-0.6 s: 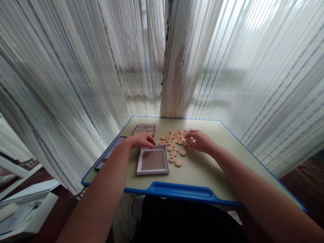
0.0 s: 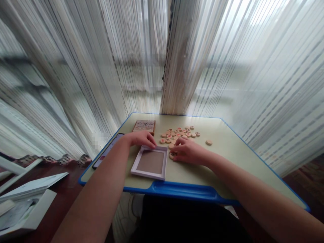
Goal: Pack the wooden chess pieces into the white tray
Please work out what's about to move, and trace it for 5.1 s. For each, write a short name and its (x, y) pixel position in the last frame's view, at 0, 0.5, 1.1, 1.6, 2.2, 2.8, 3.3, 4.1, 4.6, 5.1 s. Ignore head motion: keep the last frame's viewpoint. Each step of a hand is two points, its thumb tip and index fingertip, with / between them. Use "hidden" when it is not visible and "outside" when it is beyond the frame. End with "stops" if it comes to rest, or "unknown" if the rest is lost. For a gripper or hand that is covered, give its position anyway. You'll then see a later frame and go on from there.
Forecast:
white square tray: (150, 163) (159, 163) (176, 163) stops
left hand: (154, 148)/(156, 146) (161, 149)/(162, 148) (172, 149)/(173, 148) (169, 140)/(164, 144) (168, 143)/(169, 143) (170, 141)/(169, 141) (170, 135)/(169, 135) (176, 140)/(172, 140) (175, 136)/(171, 141) (178, 143)/(175, 141)
right hand: (174, 158)/(170, 152) (180, 145)/(178, 140) (194, 152)/(191, 148) (190, 145)/(187, 145) (192, 143)/(188, 142) (188, 137)/(184, 137) (184, 137)/(186, 138) (184, 135)/(188, 138) (181, 141)/(186, 145) (183, 138)/(186, 144)

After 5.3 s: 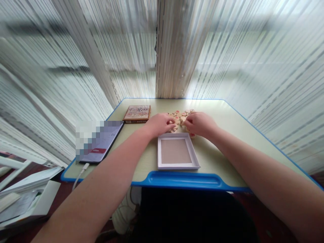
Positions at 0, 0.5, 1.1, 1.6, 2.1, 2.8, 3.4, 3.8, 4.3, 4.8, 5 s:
white square tray: (177, 151) (177, 151) (177, 151) (177, 151) (177, 151) (177, 151) (177, 151) (175, 151) (176, 145) stops
round wooden chess piece: hidden hidden hidden hidden hidden hidden hidden (181, 113) (185, 102) (171, 137) (171, 138)
left hand: (176, 125)/(175, 124) (174, 127)/(172, 127) (168, 117)/(167, 120) (158, 130)/(160, 128) (166, 122)/(169, 118) (168, 123)/(168, 125) (171, 130)/(171, 132) (173, 132)/(172, 132) (169, 126)/(167, 127) (160, 127)/(160, 130) (160, 128)/(159, 131)
right hand: (186, 120)/(188, 126) (179, 126)/(181, 126) (183, 121)/(178, 118) (185, 119)/(182, 120) (182, 121)/(182, 120) (187, 116)/(182, 116) (182, 110)/(182, 112) (181, 112)/(179, 112) (185, 102)/(183, 97) (172, 137)/(170, 139) (172, 136)/(170, 138)

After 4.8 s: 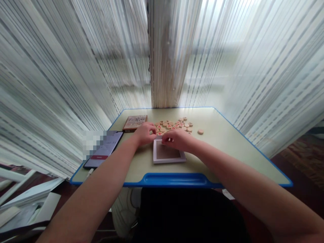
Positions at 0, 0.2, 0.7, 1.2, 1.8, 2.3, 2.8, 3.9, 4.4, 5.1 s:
white square tray: (169, 151) (169, 151) (171, 150) (174, 152) (170, 158) (174, 156) (175, 155) stops
round wooden chess piece: (164, 142) (164, 143) (164, 143) (164, 145) (164, 146) (164, 143) (161, 143) (161, 142) (164, 144) (161, 132)
left hand: (155, 134)/(155, 136) (155, 135)/(154, 137) (156, 134)/(157, 138) (159, 136)/(162, 139) (161, 140)/(159, 142) (162, 138)/(160, 141) (161, 138)/(158, 141) (163, 143)/(162, 143) (164, 145)/(163, 145) (162, 135)/(162, 131)
right hand: (165, 143)/(163, 144) (165, 141)/(163, 143) (169, 142)/(166, 143) (168, 143)/(164, 143) (168, 142)/(168, 141) (166, 144)/(165, 144) (165, 145)/(162, 144) (176, 130)/(174, 131) (176, 129)/(174, 129) (176, 129)/(175, 129)

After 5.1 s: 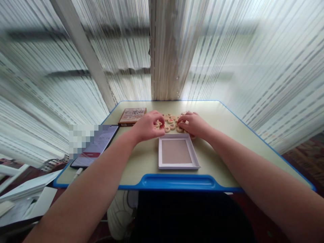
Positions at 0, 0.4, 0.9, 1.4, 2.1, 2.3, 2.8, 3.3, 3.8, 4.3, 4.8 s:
round wooden chess piece: hidden hidden hidden hidden (185, 122) (186, 122) (180, 120) (167, 142) (166, 143) (164, 139) (163, 140)
left hand: (163, 130)/(163, 127) (159, 125)/(158, 122) (151, 117)/(150, 113) (158, 117)/(157, 119) (158, 120)/(158, 117) (159, 120)/(158, 119) (161, 122)/(161, 118) (157, 115)/(156, 117) (161, 120)/(161, 120) (164, 124)/(164, 126) (164, 126)/(163, 130)
right hand: (178, 124)/(177, 124) (179, 123)/(182, 125) (193, 116)/(188, 113) (191, 119)/(188, 118) (185, 121)/(183, 122) (185, 122)/(184, 124) (178, 121)/(180, 120) (167, 142)/(166, 140) (171, 144)/(167, 143) (166, 139)/(167, 138) (166, 140)/(166, 138)

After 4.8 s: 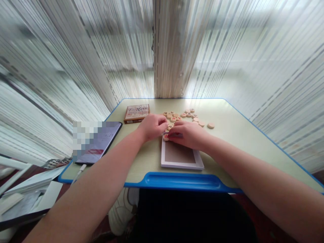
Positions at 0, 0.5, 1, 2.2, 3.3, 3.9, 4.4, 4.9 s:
round wooden chess piece: hidden hidden hidden (173, 127) (166, 137) stops
left hand: (167, 124)/(167, 128) (167, 125)/(166, 129) (172, 126)/(172, 117) (168, 127)/(170, 123) (160, 133)/(161, 136) stops
right hand: (170, 137)/(170, 136) (175, 138)/(173, 139) (174, 119)/(176, 123) (172, 127)/(173, 124) (169, 138)/(168, 137) (167, 139)/(167, 137) stops

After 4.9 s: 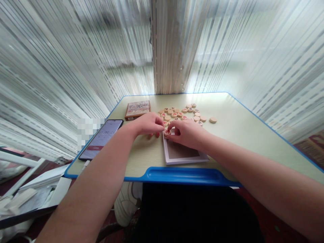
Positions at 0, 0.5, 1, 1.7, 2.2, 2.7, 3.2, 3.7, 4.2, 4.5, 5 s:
left hand: (160, 130)/(164, 133) (161, 131)/(164, 133) (161, 130)/(164, 132) (165, 132)/(169, 134) (166, 132)/(171, 134) (165, 131)/(171, 132) (157, 112)/(162, 114) (169, 120)/(173, 119) (167, 117)/(172, 114) (169, 118)/(171, 116) (164, 117)/(172, 117)
right hand: (167, 135)/(169, 131) (167, 135)/(167, 132) (168, 135)/(165, 132) (203, 116)/(198, 117) (196, 119)/(196, 119) (193, 121)/(193, 119) (198, 119)/(193, 121) (195, 118)/(194, 117) (202, 116)/(192, 114) (198, 116)/(194, 116) (203, 118)/(198, 118)

